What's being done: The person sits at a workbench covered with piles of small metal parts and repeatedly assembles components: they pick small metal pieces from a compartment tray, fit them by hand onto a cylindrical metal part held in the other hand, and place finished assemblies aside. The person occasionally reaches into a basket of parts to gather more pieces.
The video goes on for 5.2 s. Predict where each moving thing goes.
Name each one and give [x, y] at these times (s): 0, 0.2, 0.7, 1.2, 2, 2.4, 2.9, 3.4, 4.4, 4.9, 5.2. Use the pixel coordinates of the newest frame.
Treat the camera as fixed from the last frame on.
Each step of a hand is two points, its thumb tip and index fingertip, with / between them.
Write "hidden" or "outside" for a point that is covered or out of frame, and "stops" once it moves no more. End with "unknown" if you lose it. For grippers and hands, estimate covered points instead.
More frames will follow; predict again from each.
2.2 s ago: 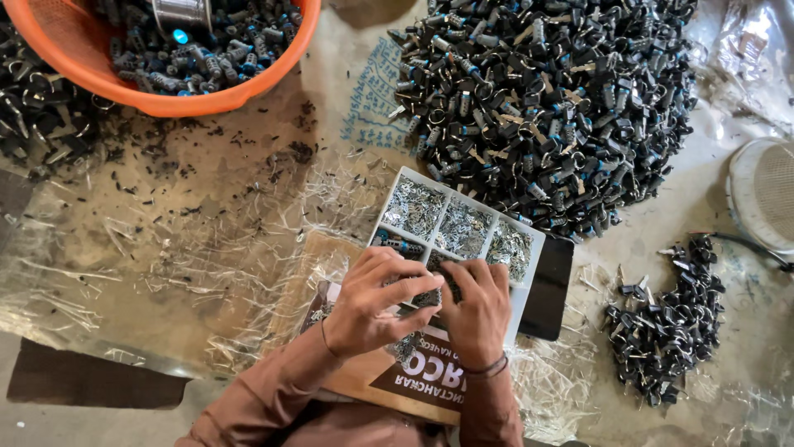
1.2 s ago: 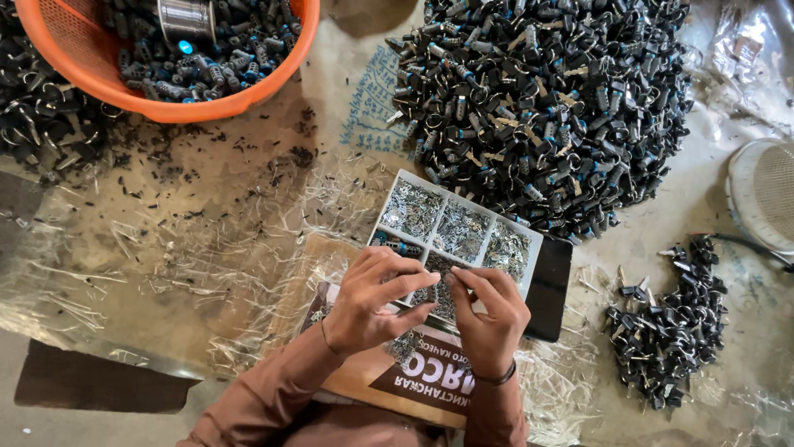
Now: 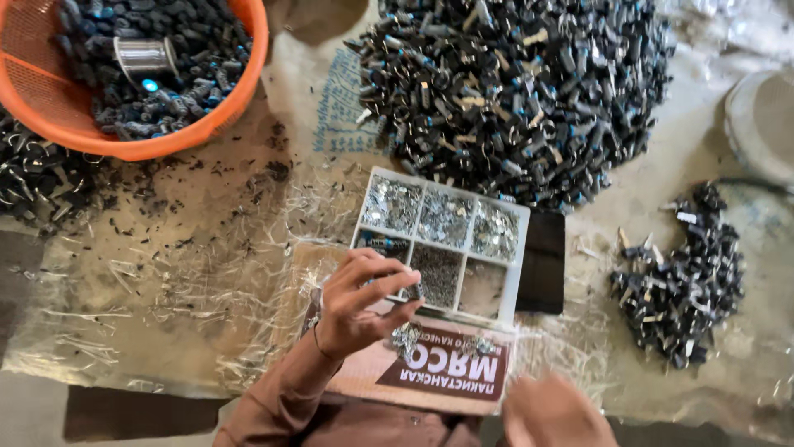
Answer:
grey lock cylinder with blue end: [413, 289] [403, 274] [377, 273] [349, 329] [339, 299] [346, 292] [364, 283] [317, 273] [316, 266] [355, 267] [355, 258]
black-headed keys on ring: hidden hidden hidden hidden hidden [477, 303] [493, 276] [514, 247] stops
left hand: [418, 299]/[412, 277] [407, 282]/[399, 261] [388, 282]/[379, 259] [350, 336]/[343, 317] [345, 302]/[332, 289] [350, 300]/[337, 280] [369, 290]/[359, 273] [324, 287]/[308, 263] [320, 279]/[309, 249] [354, 280]/[352, 248] [357, 270]/[356, 241]
right hand: [508, 414]/[519, 405] outside outside outside [576, 210]/[577, 206] [488, 297]/[482, 286] [494, 269]/[497, 263] [349, 291]/[358, 272] [337, 299]/[340, 285] [374, 279]/[378, 271] [376, 276]/[379, 266]

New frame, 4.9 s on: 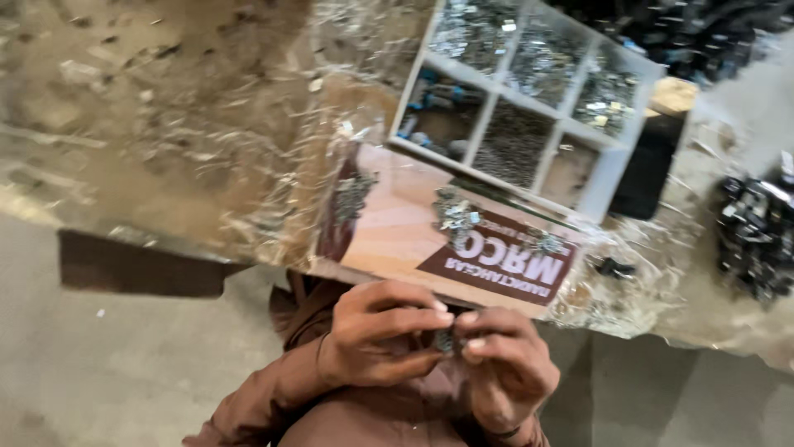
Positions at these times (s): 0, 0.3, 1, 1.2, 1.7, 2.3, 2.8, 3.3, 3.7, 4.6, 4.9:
grey lock cylinder with blue end: [444, 338] [444, 323] [437, 319] [452, 319] [457, 332] [468, 346] [468, 357] [453, 349] [479, 364] [455, 354] [444, 347]
left hand: [439, 351]/[443, 314] [441, 333]/[452, 307] [429, 334]/[438, 300] [445, 336]/[455, 303] [449, 348]/[461, 318] [454, 360]/[474, 329] [455, 364]/[475, 343] [451, 360]/[456, 331] [466, 371]/[485, 347] [454, 367]/[455, 333] [444, 359]/[443, 326]
right hand: [462, 343]/[471, 338] [456, 324]/[464, 316] [453, 295]/[471, 265] [471, 289]/[476, 286] [523, 301]/[532, 300] [482, 338]/[526, 349] [471, 340]/[484, 317] [473, 340]/[479, 334] [500, 362]/[514, 365] [460, 297]/[465, 285] [519, 302]/[543, 290]

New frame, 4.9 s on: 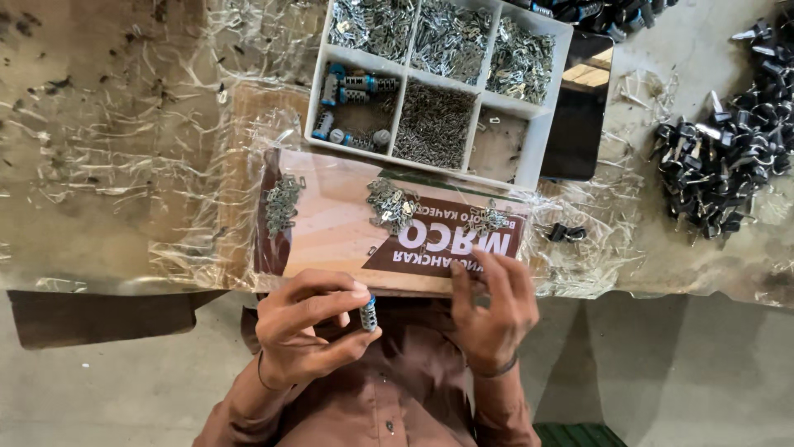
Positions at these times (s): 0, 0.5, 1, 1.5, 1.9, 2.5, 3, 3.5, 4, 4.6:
grey lock cylinder with blue end: [368, 314] [393, 317] [421, 330] [440, 338] [440, 338] [430, 340] [422, 346] [349, 336] [398, 358] [404, 362]
left hand: [374, 326]/[361, 292] [396, 332]/[389, 297] [423, 344]/[420, 310] [432, 354]/[439, 318] [433, 351]/[439, 318] [426, 344]/[430, 322] [419, 353]/[424, 332] [356, 347]/[341, 319] [396, 369]/[392, 338] [403, 377]/[401, 345]
right hand: [452, 261]/[473, 245] [445, 302]/[483, 274] [460, 336]/[462, 327] [452, 334]/[474, 333] [454, 331]/[481, 337] [437, 339]/[444, 332] [427, 345]/[437, 338] [382, 320]/[397, 283] [423, 370]/[423, 359] [437, 345]/[453, 344]

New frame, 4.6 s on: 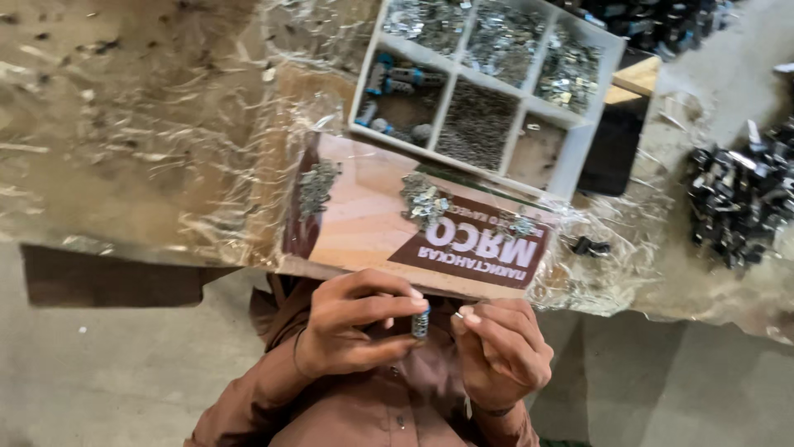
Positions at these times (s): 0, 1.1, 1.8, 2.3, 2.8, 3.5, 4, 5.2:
grey lock cylinder with blue end: [421, 322] [417, 324] [413, 330] [377, 314] [376, 324] [397, 340] [394, 330] [300, 319]
left hand: [416, 339]/[420, 302] [410, 335]/[417, 306] [404, 340]/[411, 315] [376, 328]/[373, 295] [378, 338]/[375, 305] [390, 349]/[396, 319] [386, 335]/[392, 315] [308, 335]/[285, 302]
right hand: [453, 311]/[471, 310] [439, 331]/[443, 325] [428, 322]/[434, 309] [397, 275]/[419, 246] [408, 292]/[413, 280] [415, 332]/[420, 336] [401, 345]/[398, 334] [331, 290]/[356, 240]

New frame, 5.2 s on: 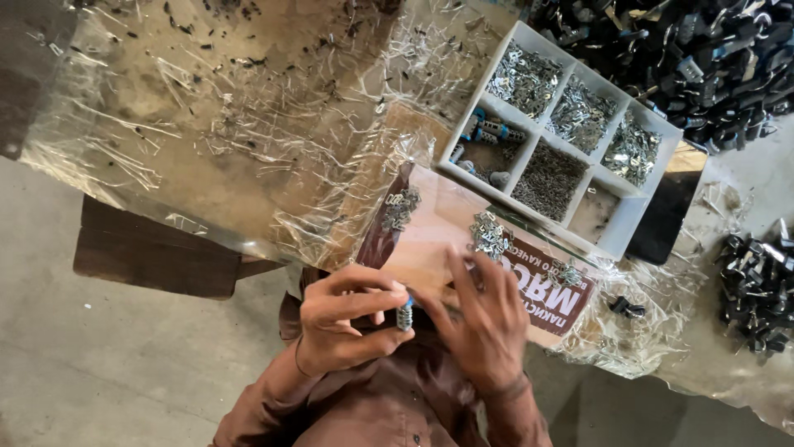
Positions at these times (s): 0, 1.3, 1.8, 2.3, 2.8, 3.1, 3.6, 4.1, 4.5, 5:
grey lock cylinder with blue end: [404, 314] [478, 344] [508, 353] [514, 318] [516, 335] [502, 337] [456, 319] [447, 300] [463, 311] [462, 312]
black-headed keys on ring: [627, 308] [627, 308] [627, 308] [646, 329] [552, 356] [547, 357] [546, 343] [520, 328] [512, 331] [509, 328]
left hand: [404, 332]/[400, 295] [466, 352]/[482, 325] [487, 364]/[519, 346] [503, 326]/[520, 309] [507, 340]/[523, 325] [495, 345]/[508, 333] [453, 317]/[464, 308] [439, 308]/[452, 296] [456, 322]/[463, 306] [451, 319]/[460, 314]
right hand: [420, 296]/[456, 252] [495, 351]/[525, 339] [500, 357]/[510, 346] [627, 325]/[642, 321] [533, 353]/[551, 340] [521, 351]/[541, 338] [551, 338]/[556, 327] [512, 331]/[524, 315] [500, 332]/[518, 316] [498, 327]/[513, 314]

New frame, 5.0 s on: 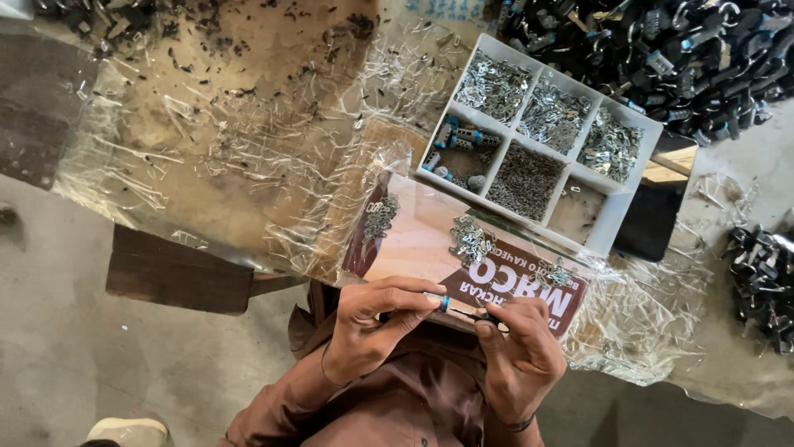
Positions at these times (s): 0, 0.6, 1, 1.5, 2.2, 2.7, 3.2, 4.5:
grey lock cylinder with blue end: [435, 302] [436, 315] [439, 316] [424, 283] [448, 309] [451, 319] [453, 321] [457, 328]
black-headed keys on ring: [485, 318] [467, 322] [478, 322] [534, 319] [481, 325] [482, 331] [481, 334] [476, 343]
left hand: [425, 309]/[432, 303] [436, 317]/[435, 307] [440, 329]/[440, 301] [420, 293]/[424, 277] [438, 322]/[447, 295] [439, 328]/[448, 307] [442, 333]/[448, 311] [441, 328]/[450, 315]
right hand: [475, 318]/[490, 304] [455, 321]/[468, 311] [460, 323]/[474, 308] [541, 326]/[542, 314] [458, 324]/[466, 300] [456, 326]/[468, 308] stops

